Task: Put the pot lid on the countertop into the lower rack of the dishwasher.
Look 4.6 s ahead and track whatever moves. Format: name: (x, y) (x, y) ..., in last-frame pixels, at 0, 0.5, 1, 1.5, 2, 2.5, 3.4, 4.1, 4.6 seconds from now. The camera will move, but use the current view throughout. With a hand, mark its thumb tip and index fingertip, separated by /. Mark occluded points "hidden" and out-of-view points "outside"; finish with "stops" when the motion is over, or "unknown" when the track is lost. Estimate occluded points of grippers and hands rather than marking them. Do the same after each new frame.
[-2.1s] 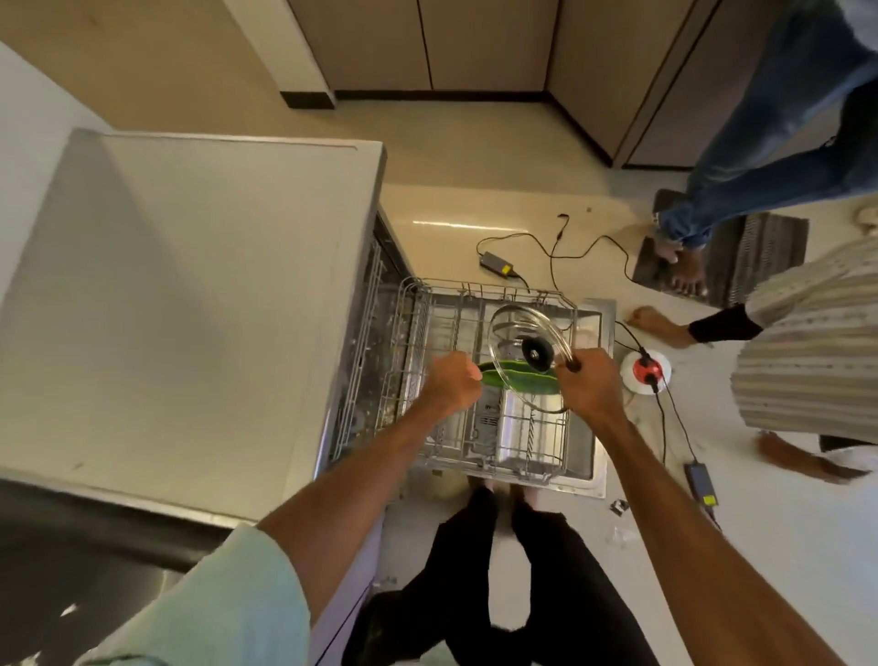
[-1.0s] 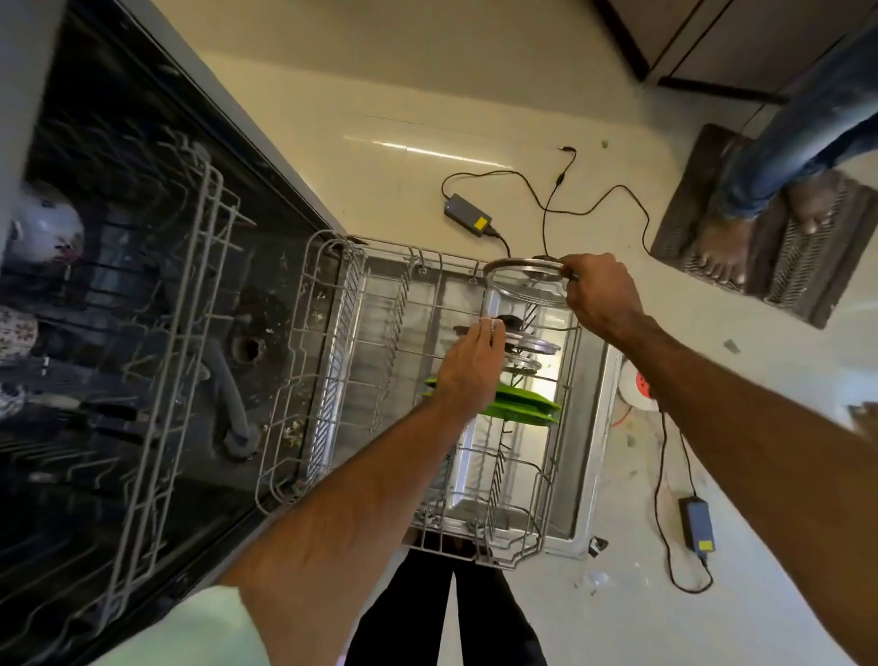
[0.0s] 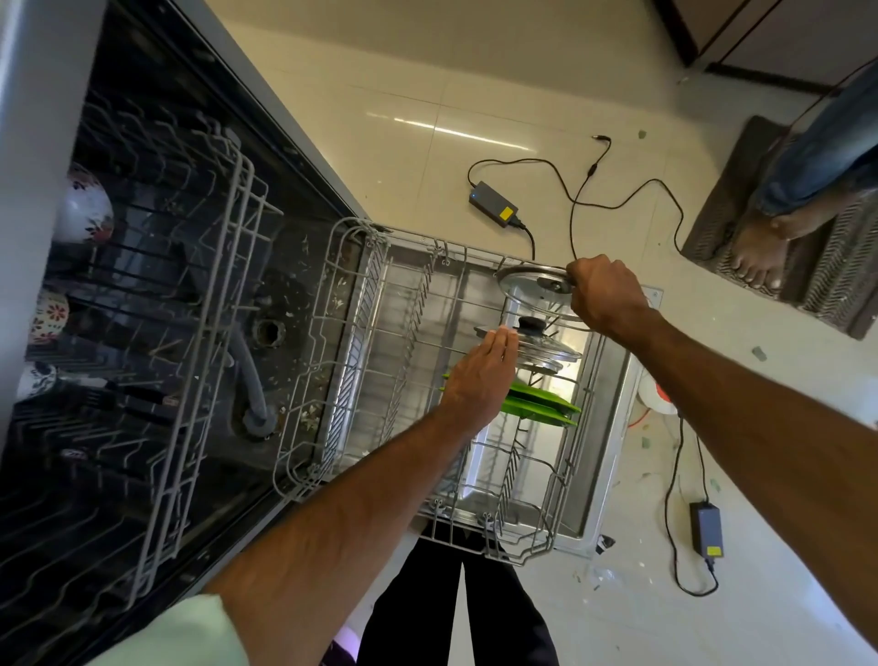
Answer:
left hand: (496, 376)/(511, 325) (492, 377)/(512, 327) (495, 376)/(510, 324) (494, 382)/(511, 325) (497, 379)/(513, 325) (498, 375)/(516, 323) (502, 308)/(508, 312) (499, 306)/(500, 321) (472, 308)/(482, 317)
right hand: (577, 291)/(572, 285) (575, 283)/(568, 279) (587, 281)/(583, 279) (582, 288)/(575, 284) (580, 286)/(577, 283) (578, 292)/(573, 285) (570, 281)/(573, 268) (567, 279)/(574, 261) (576, 297)/(569, 285)

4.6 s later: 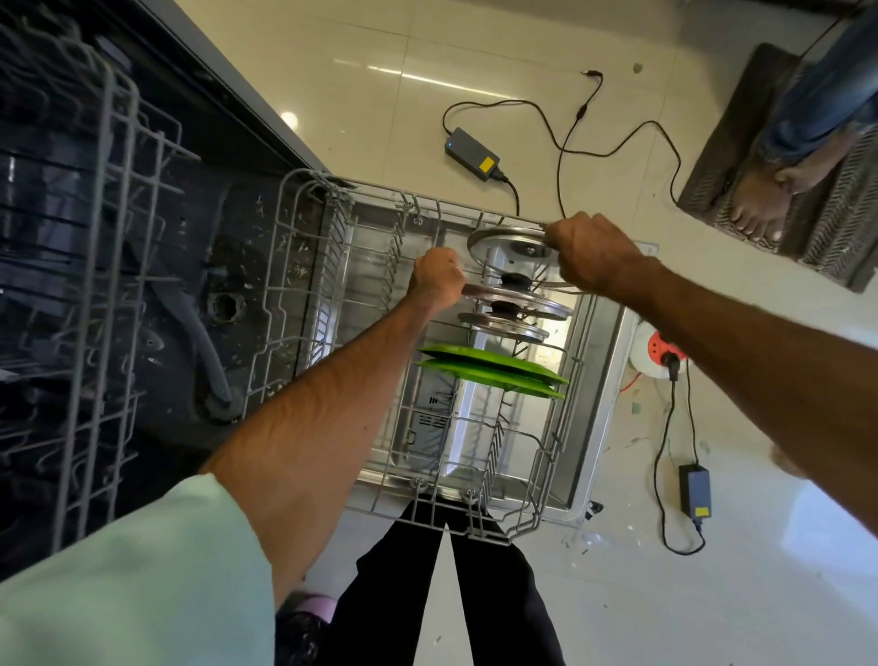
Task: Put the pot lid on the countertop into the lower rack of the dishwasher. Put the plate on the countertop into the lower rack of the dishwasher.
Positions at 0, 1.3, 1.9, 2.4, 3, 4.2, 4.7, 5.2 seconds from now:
large glass pot lid: (514, 251) (495, 259) (521, 263) (534, 273) stops
left hand: (447, 272)/(458, 282) (454, 255)/(461, 245) (449, 290)/(452, 257) (384, 535)/(402, 536) unknown
right hand: (563, 254)/(555, 241) (528, 253)/(526, 241) (561, 278)/(585, 252) (478, 515)/(450, 496) unknown

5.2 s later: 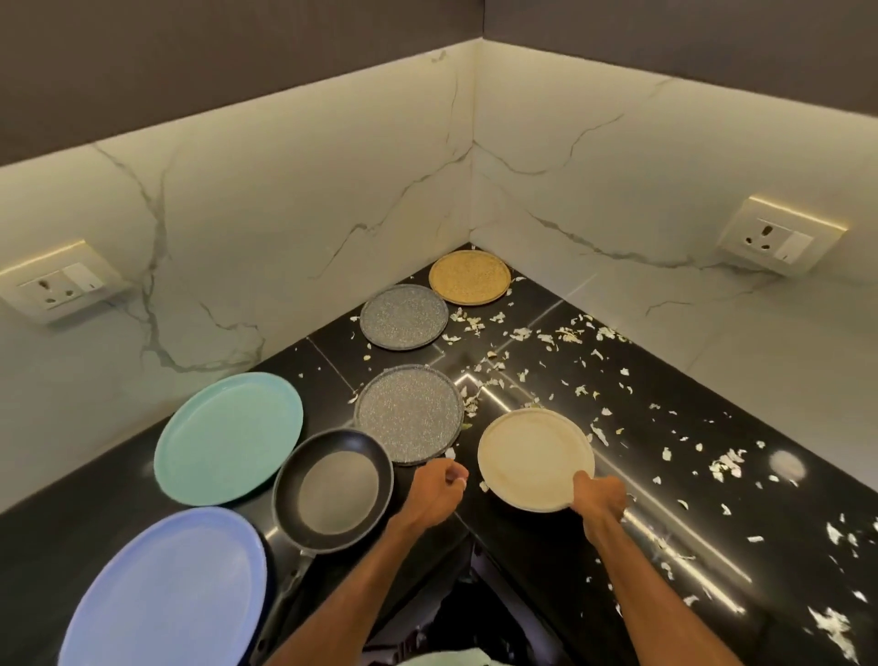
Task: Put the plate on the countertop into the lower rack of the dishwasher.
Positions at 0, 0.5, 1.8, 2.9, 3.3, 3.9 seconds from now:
cream plate: (535, 460) (435, 369) (347, 365) outside outside hidden
gray speckled plate: (407, 413) (407, 413) (440, 379) outside hidden hidden
left hand: (460, 482)/(466, 481) (396, 397)/(405, 401) (314, 384)/(317, 377) outside unknown
right hand: (575, 483)/(587, 489) (481, 388)/(477, 391) (471, 393)/(472, 374) outside unknown

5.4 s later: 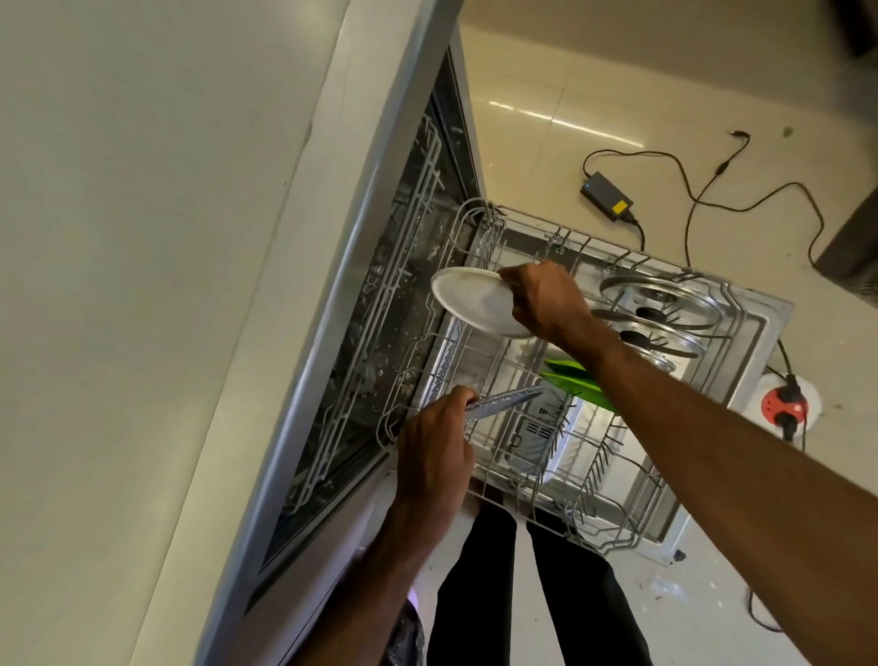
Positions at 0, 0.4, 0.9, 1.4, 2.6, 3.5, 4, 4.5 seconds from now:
cream plate: (483, 301) (487, 303) (482, 315) hidden (488, 328) stops
gray speckled plate: (497, 402) (490, 403) (477, 392) (525, 302) (500, 294) (497, 299) (481, 299) (485, 302)
left hand: (463, 428)/(475, 393) (456, 429)/(468, 391) (440, 411)/(450, 376) (472, 289)/(464, 243) (469, 380)/(475, 320) stops
right hand: (519, 294)/(501, 275) (514, 303)/(501, 279) (518, 317)/(505, 291) (578, 278)/(559, 267) (522, 281)/(515, 279) (513, 283)/(508, 268) (498, 286)/(485, 261) (502, 289)/(487, 267)

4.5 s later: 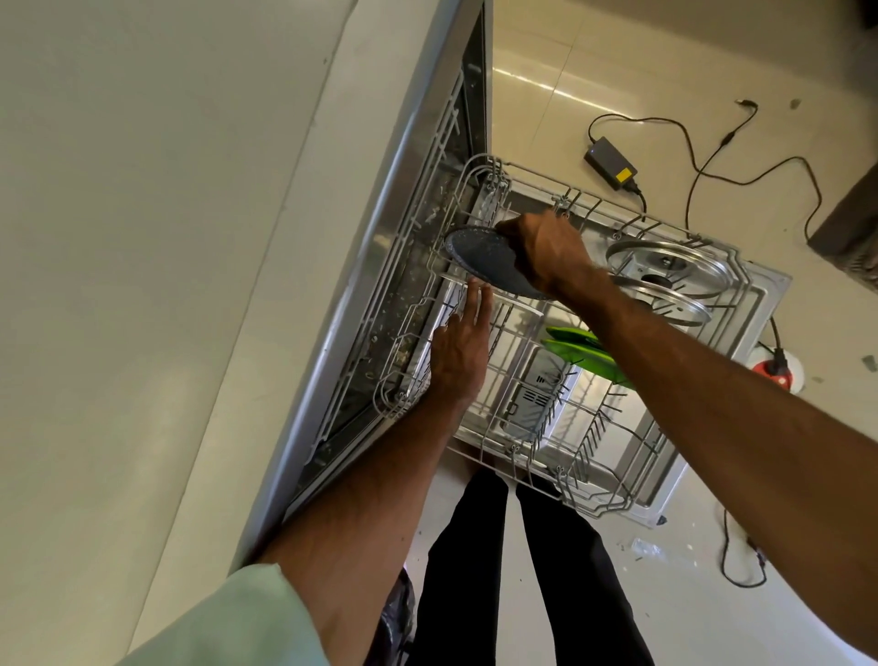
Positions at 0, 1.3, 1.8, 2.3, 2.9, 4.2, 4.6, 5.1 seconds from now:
left hand: (471, 340)/(484, 280) (494, 446)/(500, 397) outside outside outside outside outside outside
right hand: (513, 248)/(498, 224) (570, 422)/(557, 429) outside outside outside outside outside outside

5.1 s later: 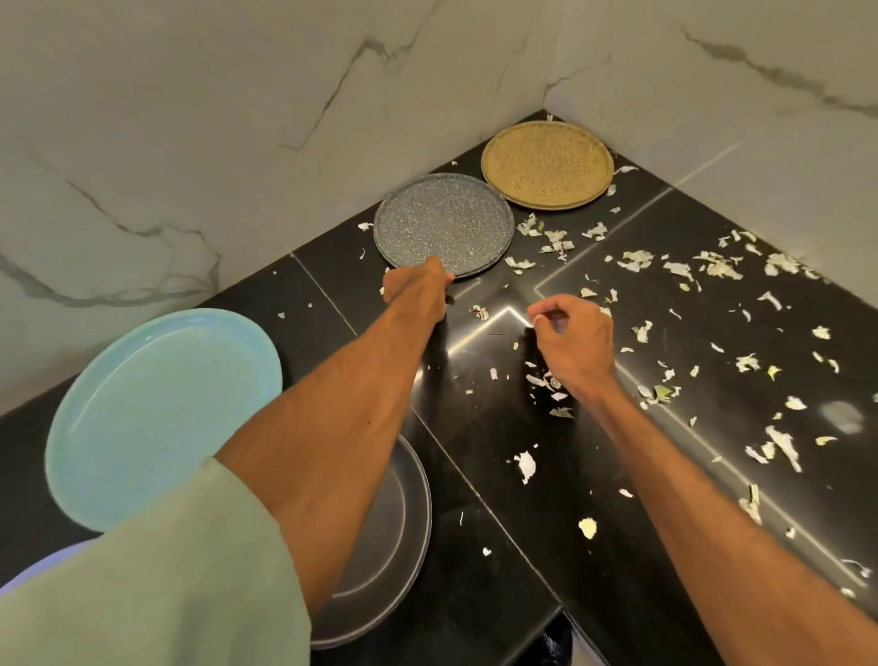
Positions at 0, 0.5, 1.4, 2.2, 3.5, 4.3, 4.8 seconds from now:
gray speckled plate: (443, 225) (425, 197) (425, 216) (527, 478) hidden outside outside
yellow speckled plate: (547, 165) (547, 165) (546, 162) (832, 593) hidden hidden outside
left hand: (445, 276)/(440, 286) (412, 211)/(425, 220) (404, 235)/(412, 252) (420, 497)/(392, 598) unknown
right hand: (542, 317)/(531, 311) (565, 234)/(553, 227) (562, 192)/(561, 193) outside unknown

